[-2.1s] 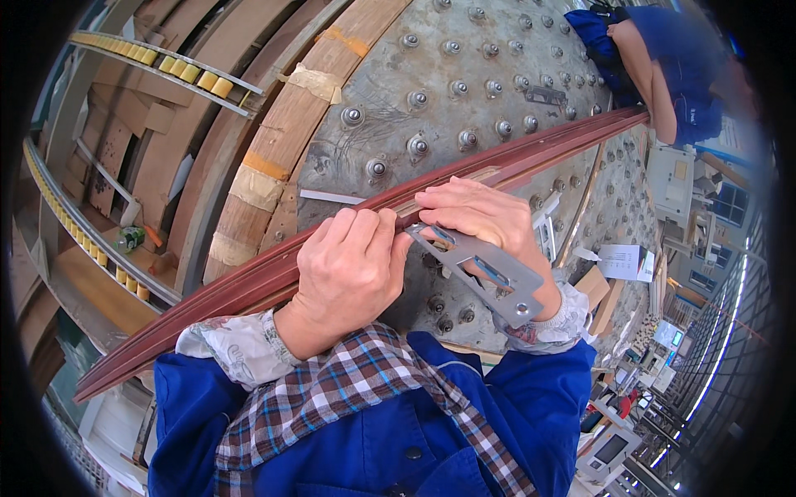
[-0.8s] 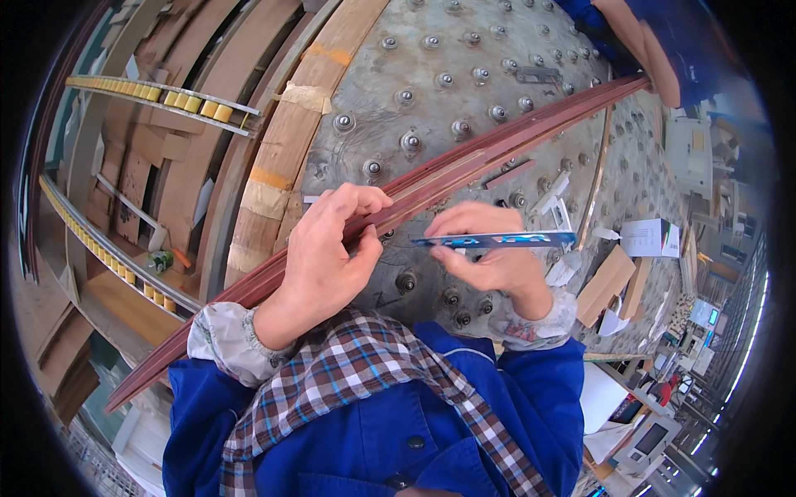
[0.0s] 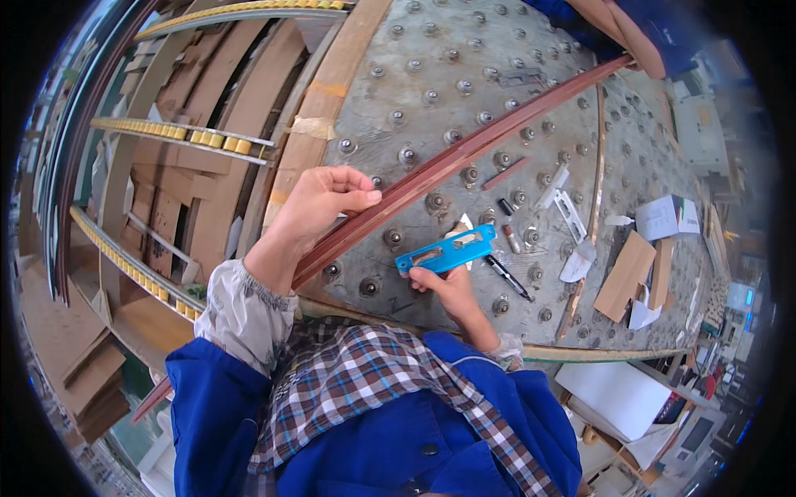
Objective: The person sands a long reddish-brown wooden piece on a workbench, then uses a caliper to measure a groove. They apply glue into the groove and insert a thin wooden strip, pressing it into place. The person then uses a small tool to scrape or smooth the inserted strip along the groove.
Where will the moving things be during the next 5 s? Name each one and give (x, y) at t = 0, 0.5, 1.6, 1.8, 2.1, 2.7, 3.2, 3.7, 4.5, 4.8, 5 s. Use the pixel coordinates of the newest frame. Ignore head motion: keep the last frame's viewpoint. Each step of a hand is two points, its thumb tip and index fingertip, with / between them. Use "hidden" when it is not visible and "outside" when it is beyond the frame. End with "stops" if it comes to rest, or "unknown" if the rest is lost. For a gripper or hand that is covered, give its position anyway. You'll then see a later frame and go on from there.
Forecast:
long reddish-brown wooden board: (417, 184) (414, 186) (396, 205) (397, 208) (393, 207) (406, 195) (417, 195) (431, 208) (424, 207) (428, 201) (408, 211)
left hand: (377, 199)/(373, 194) (368, 197)/(374, 182) (363, 211)/(369, 191) (362, 208)/(369, 189) (362, 197)/(371, 188) (360, 188)/(373, 187) (371, 206)/(375, 192) (391, 248)/(389, 220) (378, 250)/(371, 234) (378, 248)/(367, 238) (384, 252)/(373, 244)
right hand: (413, 269)/(413, 265) (424, 266)/(423, 280) (399, 228)/(392, 200) (399, 227)/(391, 199) (396, 226)/(388, 201) (392, 203)/(423, 154) (431, 190)/(446, 177) (436, 240)/(441, 213) (425, 246)/(424, 226) (422, 249)/(420, 223) (426, 251)/(425, 230)

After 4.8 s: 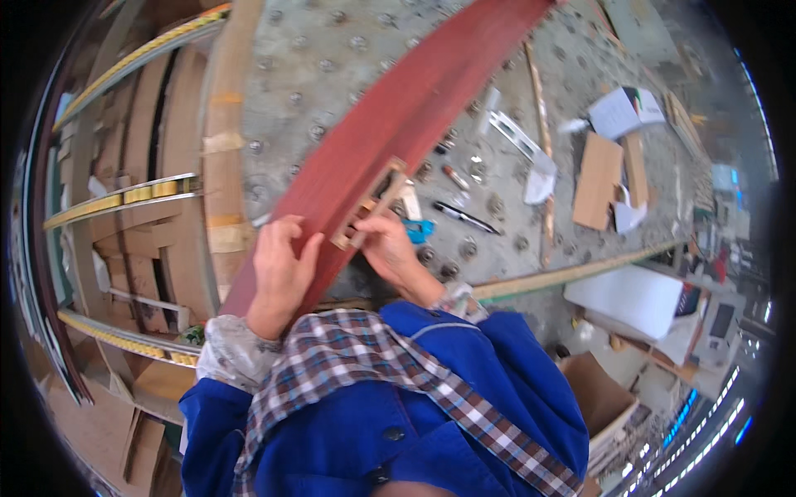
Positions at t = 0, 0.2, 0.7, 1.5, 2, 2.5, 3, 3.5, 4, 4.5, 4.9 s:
long reddish-brown wooden board: (348, 174) (333, 190) (308, 175) (309, 159) (316, 157) (312, 162) (321, 170) (320, 175) stops
small blade with white wrapped handle: (410, 201) (410, 201) (410, 201) (407, 193) (472, 176) (340, 224) (332, 227) (327, 224) stops
left hand: (315, 238)/(298, 233) (323, 239)/(307, 236) (309, 210)/(291, 198) (282, 210)/(263, 211) (285, 210)/(270, 212) (285, 174)/(270, 166) (332, 151)/(290, 123) stops
right hand: (359, 223)/(350, 197) (367, 223)/(360, 202) (351, 199)/(342, 176) (408, 208)/(422, 199) (475, 178)/(480, 180) (344, 226)/(348, 235) (338, 237)/(347, 243) (332, 238)/(339, 242) (330, 235)/(334, 243) (336, 235)/(342, 240) (333, 236)/(341, 241)

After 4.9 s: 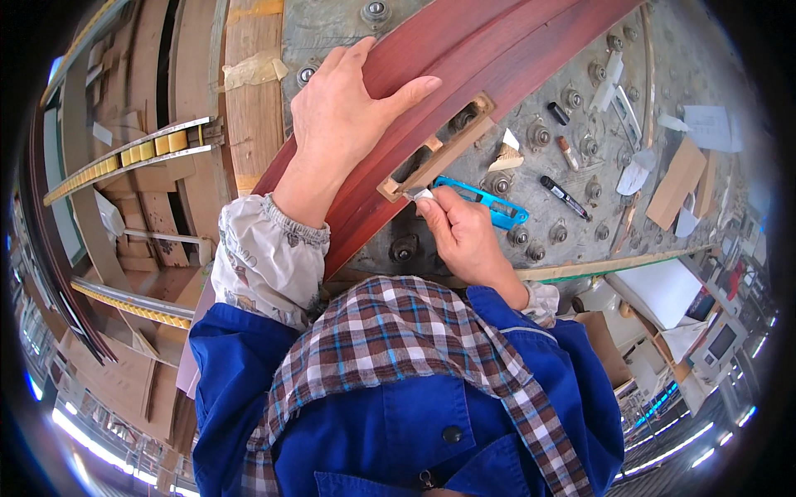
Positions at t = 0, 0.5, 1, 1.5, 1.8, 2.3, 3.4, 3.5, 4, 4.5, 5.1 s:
long reddish-brown wooden board: (405, 119) (407, 119) (405, 120) (404, 121) (407, 119) (406, 122) (406, 121) (405, 121) (405, 120) (108, 377) (108, 377)
small blade with white wrapped handle: (422, 194) (427, 192) (422, 195) (420, 195) (439, 185) (428, 195) (433, 191) (432, 191) (463, 187) hidden hidden
left hand: (435, 88)/(364, 42) (431, 88)/(366, 45) (435, 88)/(365, 41) (435, 89)/(366, 42) (434, 90)/(367, 43) (436, 90)/(365, 43) (438, 89)/(369, 41) (437, 89)/(368, 41) (419, 84)/(372, 40) (418, 205)/(410, 185) (355, 355)/(348, 351)
right hand: (421, 204)/(428, 207) (421, 203)/(424, 205) (421, 204)/(426, 208) (420, 205)/(422, 208) (434, 198)/(427, 211) (422, 205)/(428, 213) (430, 199)/(434, 210) (429, 200)/(433, 210) (465, 197)/(453, 213) (495, 209)/(489, 220) (347, 363)/(366, 362)

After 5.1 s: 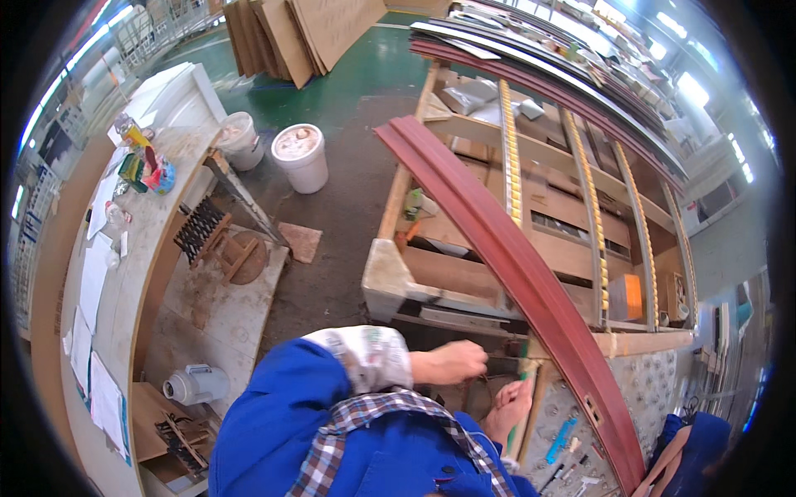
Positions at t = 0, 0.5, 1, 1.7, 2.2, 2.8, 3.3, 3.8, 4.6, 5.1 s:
small blade with white wrapped handle: hidden (398, 236) (412, 101) (420, 25) (441, 17) (405, 19) (379, 1) (364, 9) (308, 46) (274, 89)
white glue bottle: hidden hidden hidden hidden hidden hidden hidden (484, 8) (379, 15) (349, 76)
left hand: (466, 374)/(475, 370) (320, 240)/(318, 242) (347, 115)/(335, 120) (341, 53)/(335, 57) (415, 1)/(413, 4) (509, 30)/(508, 31) (526, 31)/(528, 32) (493, 1)/(494, 5) (389, 10)/(384, 16) (374, 74)/(364, 79)
right hand: (528, 379)/(512, 390) (380, 230)/(381, 228) (407, 96)/(405, 103) (415, 23)/(414, 25) (439, 16)/(437, 18) (410, 21)/(410, 23) (390, 9)/(388, 10) (369, 11)/(368, 12) (315, 47)/(314, 50) (284, 91)/(283, 94)

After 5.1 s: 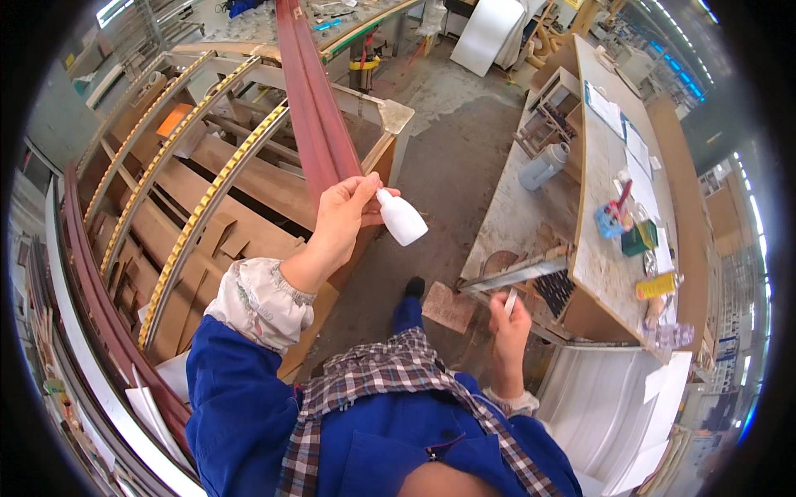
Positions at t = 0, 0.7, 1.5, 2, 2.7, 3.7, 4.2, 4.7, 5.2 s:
small blade with white wrapped handle: (510, 302) (493, 51) (435, 21) (403, 18) (394, 27) (392, 29) (392, 27) (358, 6) (350, 6)
white glue bottle: (400, 217) (442, 122) (400, 25) (394, 29) (391, 30) (392, 32) (392, 26) (368, 5) (340, 4)
left hand: (369, 175)/(381, 190) (446, 120)/(449, 124) (408, 23)/(404, 27) (399, 26)/(398, 32) (396, 28)/(394, 34) (396, 32)/(394, 36) (396, 27)/(392, 32) (372, 4)/(366, 4) (341, 4)/outside
right hand: (493, 298)/(493, 296) (491, 49)/(485, 48) (433, 18)/(428, 19) (405, 13)/(402, 15) (397, 22)/(395, 22) (399, 25)/(397, 25) (397, 24)/(398, 23) (365, 6)/outside (339, 8)/(329, 2)

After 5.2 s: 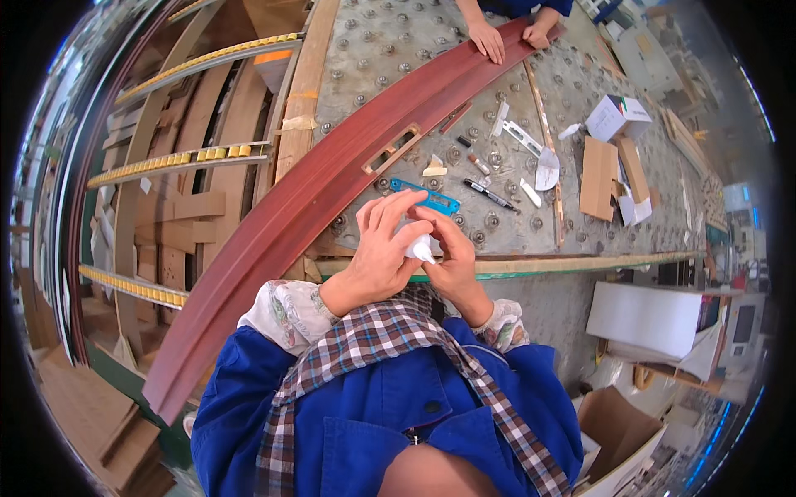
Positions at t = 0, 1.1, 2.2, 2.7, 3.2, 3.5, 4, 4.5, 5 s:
white glue bottle: (420, 247) (430, 204) (397, 146) (402, 141) (383, 107) (372, 95) (369, 97) (359, 96) (361, 97)
left hand: (420, 248)/(429, 225) (314, 234)/(312, 183) (302, 220)/(308, 177) (301, 223)/(308, 179) (288, 211)/(308, 181) stops
right hand: (415, 244)/(421, 208) (422, 210)/(422, 184) (394, 154)/(397, 136) (399, 147)/(398, 131) (388, 114)/(382, 99) (380, 97)/(370, 87) (380, 93)/(367, 88) (375, 91)/(361, 85) (373, 95)/(359, 87)

